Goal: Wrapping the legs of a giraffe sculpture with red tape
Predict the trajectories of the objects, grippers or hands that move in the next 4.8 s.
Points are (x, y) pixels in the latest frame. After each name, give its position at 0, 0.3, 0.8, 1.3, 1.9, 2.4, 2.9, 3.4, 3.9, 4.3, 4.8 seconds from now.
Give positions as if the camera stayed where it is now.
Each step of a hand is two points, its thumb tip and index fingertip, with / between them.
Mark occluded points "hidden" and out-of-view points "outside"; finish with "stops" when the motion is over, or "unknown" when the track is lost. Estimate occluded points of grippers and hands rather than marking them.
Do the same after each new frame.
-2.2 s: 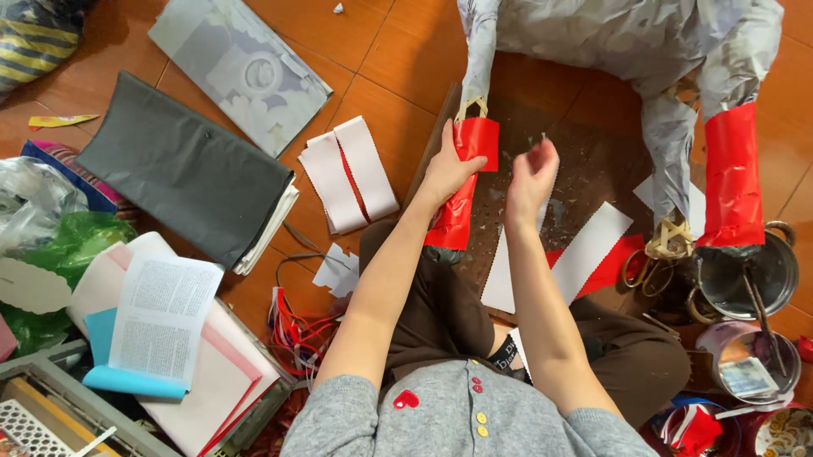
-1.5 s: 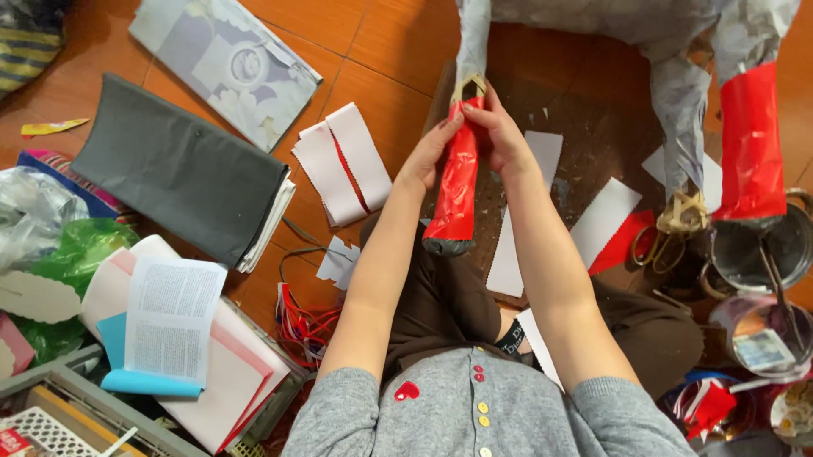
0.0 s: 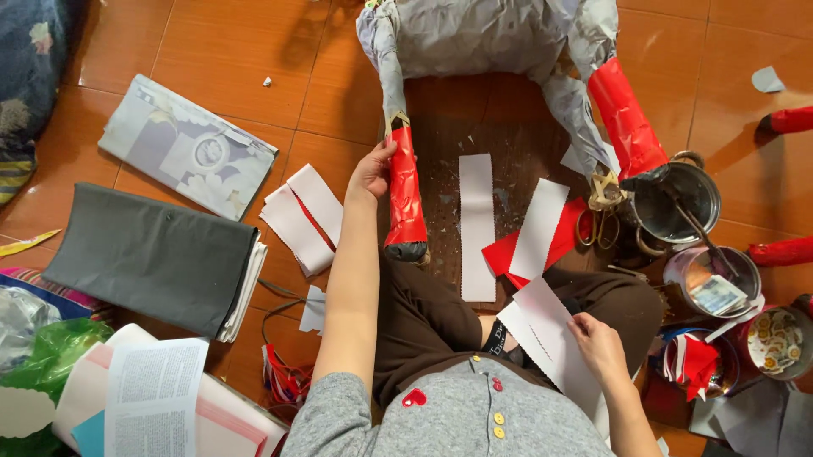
paper-covered bamboo giraffe sculpture: (480, 36) (476, 35) (485, 43) (479, 28) (467, 34) (461, 21) (467, 10) (473, 15) (465, 10) (465, 8) (463, 21)
long red tape strip with white back: (561, 340) (621, 298) (677, 263) (608, 270) (338, 138) (338, 111) (382, 101) (421, 87) (408, 92) (398, 95) (345, 118)
red tape strip with white back and zigzag edge: (536, 336) (553, 315) (598, 298) (469, 236) stops
left hand: (396, 142)/(397, 136) (397, 142)/(398, 135) (396, 146)/(395, 145) (402, 139)/(394, 132) (392, 135)/(387, 143) (375, 127)/(379, 132) (380, 134)/(379, 138) (391, 145)/(379, 135) (417, 117)/(388, 103) (414, 129)/(390, 110) (382, 145)/(365, 128)
right hand: (570, 324)/(570, 328) (652, 294)/(649, 288) (694, 201)/(701, 196) (622, 201)/(623, 192) (375, 79)/(355, 71) (379, 137)/(368, 113) (421, 124)/(400, 149) (419, 111)/(427, 109) (420, 121)/(421, 134) (374, 106)/(391, 123) (381, 103)/(386, 122)

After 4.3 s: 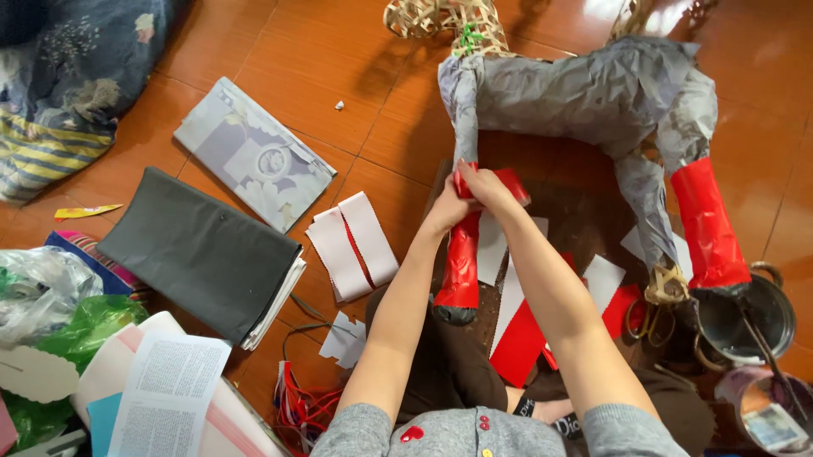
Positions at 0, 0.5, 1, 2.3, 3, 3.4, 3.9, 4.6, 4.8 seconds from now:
paper-covered bamboo giraffe sculpture: (568, 95) (566, 111) (562, 105) (517, 153) (529, 142) (516, 142) (513, 139) (504, 141) (502, 139)
long red tape strip with white back: (493, 185) (454, 192) (457, 183) (430, 252) (455, 160) (474, 212) (456, 216) (446, 231) (431, 231)
left hand: (489, 203)/(466, 175) (457, 219)/(439, 193) (469, 294)/(457, 271) (441, 267)/(442, 263) (494, 206)/(481, 179) (469, 230)/(440, 220) (469, 230)/(432, 212) (467, 241)/(434, 222) (467, 240)/(425, 214)
right hand: (452, 170)/(462, 186) (458, 166)/(457, 183) (463, 156)/(463, 172) (442, 227)/(442, 244) (446, 249)/(455, 248) (467, 222)/(468, 236) (465, 221)/(472, 231) (428, 215)/(433, 225) (433, 213)/(436, 219)

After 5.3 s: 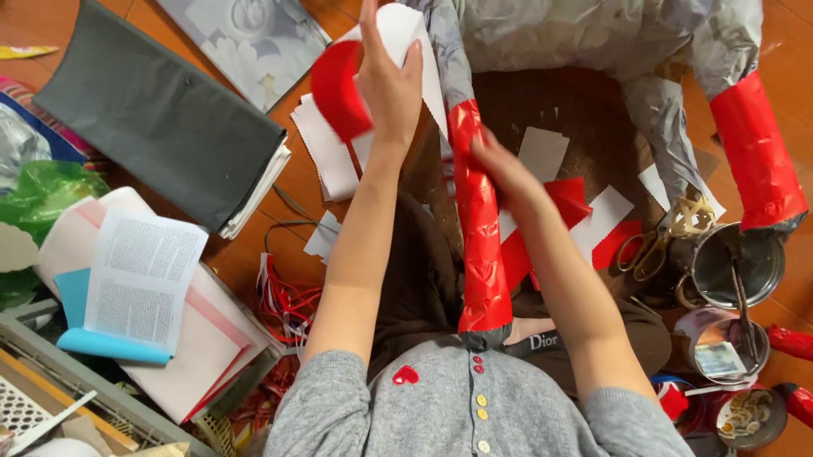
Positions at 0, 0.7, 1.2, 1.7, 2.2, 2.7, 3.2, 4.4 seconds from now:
paper-covered bamboo giraffe sculpture: (584, 28) (590, 21) (575, 22) (579, 25) (592, 27) (590, 14) (580, 12) (595, 15)
long red tape strip with white back: (381, 63) (505, 58) (500, 98) (450, 115) (393, 66) (485, 53) (456, 80) (459, 47)
left hand: (415, 42)/outside (509, 92)/(472, 47) (482, 121)/(438, 94) (499, 135)/(447, 96) (410, 60)/(373, 23) (491, 80)/(444, 67) (485, 94)/(439, 76) (465, 58)/(452, 19)
right hand: (469, 139)/(463, 127) (490, 110)/(489, 124) (549, 116)/(540, 129) (440, 91)/(450, 110) (445, 98)/(465, 69) (487, 68)/(484, 77) (465, 71)/(464, 83) (698, 265)/(720, 271)

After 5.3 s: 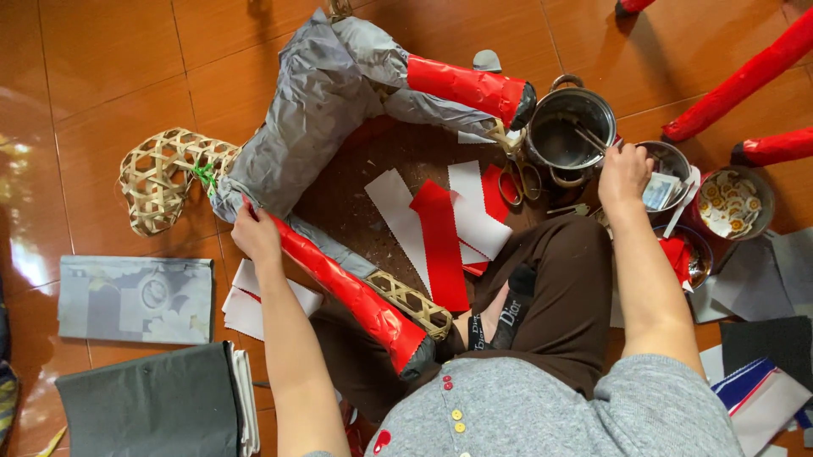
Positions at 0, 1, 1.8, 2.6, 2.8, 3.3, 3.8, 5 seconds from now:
paper-covered bamboo giraffe sculpture: (302, 133) (279, 141) (288, 133) (271, 145) (272, 148) (263, 153) (259, 144) (292, 124)
long red tape strip with white back: (254, 213) (247, 222) (257, 221) (240, 233) (238, 229) (230, 238) (231, 220) (270, 216)
thin dark glue stick: (594, 140) (491, 200) (270, 238) (304, 221) (438, 175) (557, 162) hidden hidden
left hand: (258, 211)/(250, 204) (234, 218)/(233, 205) (276, 236)/(241, 223) (262, 242)/(221, 225) (248, 240)/(224, 222) (199, 242)/(221, 218) (197, 243)/(213, 214) (272, 219)/(258, 229)
right hand: (611, 153)/(612, 156) (485, 216)/(478, 212) (288, 238)/(280, 238) (322, 235)/(313, 227) (454, 215)/(442, 193) (543, 185)/(556, 187) (229, 233)/(245, 216) (283, 202)/(289, 206)

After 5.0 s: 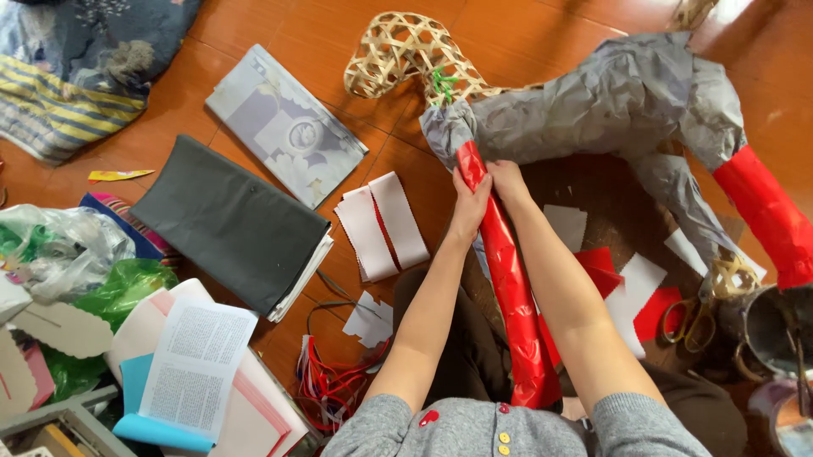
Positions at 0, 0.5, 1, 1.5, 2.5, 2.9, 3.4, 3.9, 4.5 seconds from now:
paper-covered bamboo giraffe sculpture: (572, 112) (540, 135) (514, 157) (519, 200) (332, 283) (404, 146) (464, 142) (513, 153) (584, 217)
long red tape strip with white back: (470, 165) (461, 167) (450, 174) hidden hidden hidden hidden hidden hidden
left hand: (486, 175)/(455, 168) (475, 175)/(443, 170) (445, 182)/(440, 181) (474, 264)/(454, 251) (380, 293)/(358, 189) (519, 226)/(482, 176) (510, 242)/(499, 232) (512, 237)/(525, 249) (541, 264)/(535, 263)
right hand: (484, 162)/(481, 168) (482, 177)/(478, 178) (449, 150)/(460, 168) (556, 297)/(511, 315) (630, 327)/(563, 259) (505, 316)/(518, 266) (578, 354)/(581, 346) outside outside

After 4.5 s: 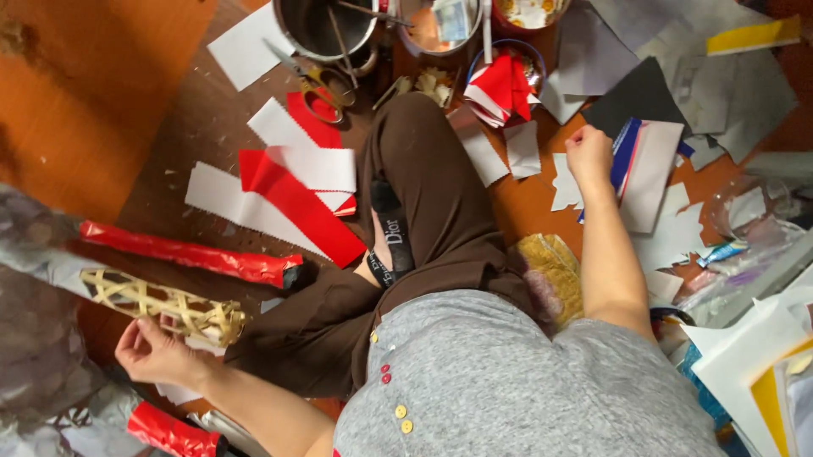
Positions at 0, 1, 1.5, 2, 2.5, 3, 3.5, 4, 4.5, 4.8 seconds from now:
paper-covered bamboo giraffe sculpture: (44, 305) outside outside outside stops
small black paper sheet: (635, 104) hidden hidden (356, 174) (291, 287) (255, 325) (270, 307) (250, 287) (244, 323) (244, 318)
left hand: (140, 317)/(137, 325) (148, 331)/(123, 333) (152, 321)/(135, 321) (244, 317)/(233, 311) (258, 318)/(255, 308) (237, 340)/(245, 324) (248, 332)/(257, 314) (246, 304)/(239, 296) (236, 346)/(234, 328) (231, 339)/(236, 323)

